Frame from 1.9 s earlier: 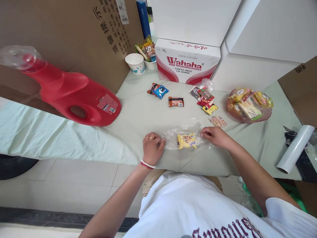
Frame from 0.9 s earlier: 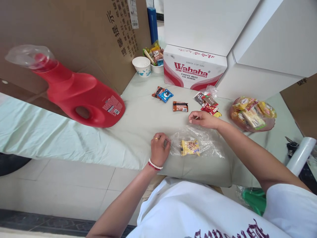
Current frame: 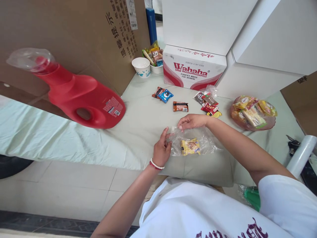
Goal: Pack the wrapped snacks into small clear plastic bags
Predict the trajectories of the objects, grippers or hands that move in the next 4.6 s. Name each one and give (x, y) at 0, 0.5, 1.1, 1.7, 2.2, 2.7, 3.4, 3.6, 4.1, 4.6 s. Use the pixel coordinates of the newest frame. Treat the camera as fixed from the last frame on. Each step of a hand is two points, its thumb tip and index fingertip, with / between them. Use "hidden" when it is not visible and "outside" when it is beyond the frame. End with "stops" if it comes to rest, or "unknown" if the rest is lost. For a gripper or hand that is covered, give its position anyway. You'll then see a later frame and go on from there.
yellow snack packet: (190, 146) (190, 146) (184, 148) (189, 146) (187, 142) (189, 140) (188, 139) (189, 138) (187, 137) (199, 138)
clear plastic wrap sheet: (191, 139) (191, 139) (187, 141) (189, 145) (188, 143) (194, 142) (195, 140) (193, 139) (189, 139) (200, 142)
left hand: (170, 142)/(167, 128) (176, 140)/(165, 130) (170, 139)/(169, 134) (187, 150)/(191, 145) (164, 138)/(163, 133) (183, 141)/(185, 142) (191, 147)/(194, 144) (192, 148)/(196, 145) (187, 138)/(181, 132) (199, 148)/(204, 144)
right hand: (179, 129)/(180, 130) (186, 130)/(185, 129) (185, 148)/(179, 146) (187, 135)/(183, 136) (187, 153)/(177, 146) (187, 153)/(178, 149) (202, 140)/(204, 135) (201, 140)/(197, 139) (193, 136)/(191, 136) (208, 141)/(203, 142)

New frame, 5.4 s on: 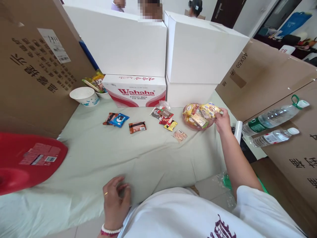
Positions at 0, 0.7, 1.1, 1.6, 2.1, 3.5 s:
yellow snack packet: (212, 110) (204, 110) stops
clear plastic wrap sheet: (212, 110) (204, 110) stops
clear plastic wrap sheet: hidden hidden (161, 106) (171, 149) (180, 151) (180, 151)
white paper cup with blue pattern: (85, 97) (85, 97) (85, 97) (81, 95) (93, 114) (150, 155)
bunch of folded clear plastic bags: (164, 105) (164, 105) (164, 105) (164, 105) (164, 105) (171, 105)
left hand: (128, 185)/(124, 177) (123, 186)/(128, 183) (108, 185)/(116, 183) (91, 102)/(85, 97) (91, 123)/(96, 120) (139, 172)/(147, 166)
right hand: (214, 111)/(215, 108) (177, 104)/(177, 102) (165, 104)/(167, 105) (175, 151)/(175, 151) (169, 143)/(170, 141) (172, 106)/(175, 101)

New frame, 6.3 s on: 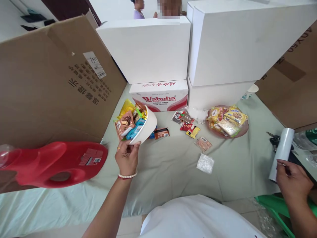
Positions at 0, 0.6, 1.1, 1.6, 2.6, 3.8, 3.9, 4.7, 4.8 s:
clear plastic wrap sheet: (205, 163) (205, 163) (205, 163) (190, 161) (178, 163) (174, 182) (177, 181) (194, 171) (196, 170)
white square bowl: (140, 126) (181, 115) (238, 157) (277, 145) (161, 147) stops
bunch of assorted wrapped snacks: (130, 120) (168, 119) stops
light blue snack packets: (136, 130) (167, 122) stops
pink glass bowl of snacks: (227, 122) (227, 122) (227, 122) (227, 122) (248, 124) (253, 126) stops
left hand: (139, 141)/(135, 142) (172, 128)/(173, 131) (200, 155)/(203, 150) (188, 169)/(193, 161) (176, 171)/(178, 165) (167, 183)/(168, 184) (170, 182)/(172, 184) (194, 177)/(191, 176) (193, 178)/(190, 178)
right hand: (279, 165)/(278, 160) (281, 168)/(279, 161) (261, 179)/(258, 175) (299, 166)/(296, 164) (248, 139)/(248, 139) (184, 147)/(183, 143) (186, 154)/(184, 152) (199, 164)/(200, 163) (203, 160)/(205, 158)

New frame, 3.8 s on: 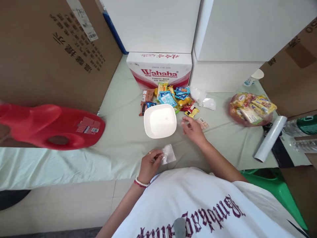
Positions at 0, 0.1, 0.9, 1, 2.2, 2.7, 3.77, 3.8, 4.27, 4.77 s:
clear plastic wrap sheet: (168, 154) (172, 152) (189, 145) (191, 144) (189, 145) (196, 150) (191, 148) (191, 148) (194, 147) (189, 154)
left hand: (162, 154)/(163, 155) (164, 153)/(166, 155) (187, 150)/(185, 150) (187, 150)/(184, 152) (176, 145)/(173, 146) (173, 144)/(170, 146) (177, 139)/(173, 141) (176, 138)/(173, 141) (175, 139)/(172, 142) (164, 148)/(162, 146)
right hand: (181, 123)/(180, 120) (182, 130)/(180, 129) (194, 139)/(195, 140) (198, 136)/(199, 135) (201, 147)/(203, 150) (215, 141)/(216, 143) (192, 151)/(189, 151) (194, 150)/(191, 150) (179, 151)/(177, 150) (205, 177)/(201, 174)

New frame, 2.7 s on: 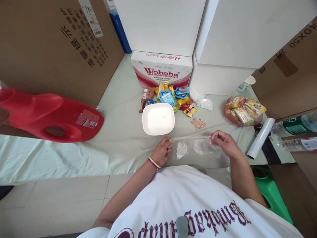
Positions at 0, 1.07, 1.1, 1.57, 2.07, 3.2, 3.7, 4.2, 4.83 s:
clear plastic wrap sheet: (194, 146) (189, 145) (189, 145) (192, 144) (187, 151) (186, 141) (194, 146) (190, 149) (190, 149)
light blue snack packets: (167, 97) (167, 97) (167, 97) (167, 97) (167, 97) (167, 97) (167, 97) (165, 99) (177, 116)
left hand: (173, 139)/(169, 142) (176, 135)/(172, 138) (175, 135)/(171, 138) (174, 135)/(171, 138) (163, 144)/(161, 142) (168, 140)/(167, 140) (180, 143)/(182, 135) (180, 146)/(181, 137) (180, 147)/(180, 138)
right hand: (212, 137)/(213, 139) (190, 146)/(187, 147) (192, 145)/(189, 146) (177, 147)/(176, 146) (202, 171)/(198, 170) (205, 137)/(203, 133) (211, 140)/(212, 140) (167, 100)/(172, 97) unknown

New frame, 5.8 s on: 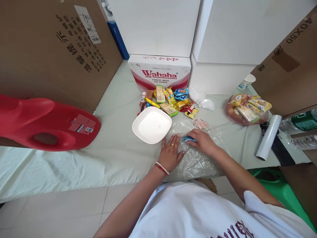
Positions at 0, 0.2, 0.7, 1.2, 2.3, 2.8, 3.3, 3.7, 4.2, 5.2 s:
clear plastic wrap sheet: (195, 153) (195, 153) (195, 153) (195, 153) (195, 150) (194, 139) (190, 136) (186, 134) (185, 137) (201, 139)
light blue snack packets: (190, 139) (197, 145) (194, 143) (192, 142) (193, 141) (193, 141) (193, 141) (193, 141) (193, 141) (200, 140)
left hand: (183, 151)/(181, 136) (183, 153)/(180, 138) (175, 156)/(181, 148) (174, 155)/(179, 148) (180, 177)/(184, 174) (175, 142)/(174, 147) (174, 137)/(174, 139) (174, 137)/(171, 132) (175, 137)/(167, 131) (194, 140)/(196, 142)
right hand: (188, 143)/(186, 138) (193, 149)/(194, 145) (202, 145)/(199, 142) (197, 151)/(191, 144) (220, 167)/(214, 159) (220, 134)/(219, 137) (211, 133)/(207, 132) (186, 122)/(186, 113) (187, 129)/(184, 130) (207, 135)/(207, 130)

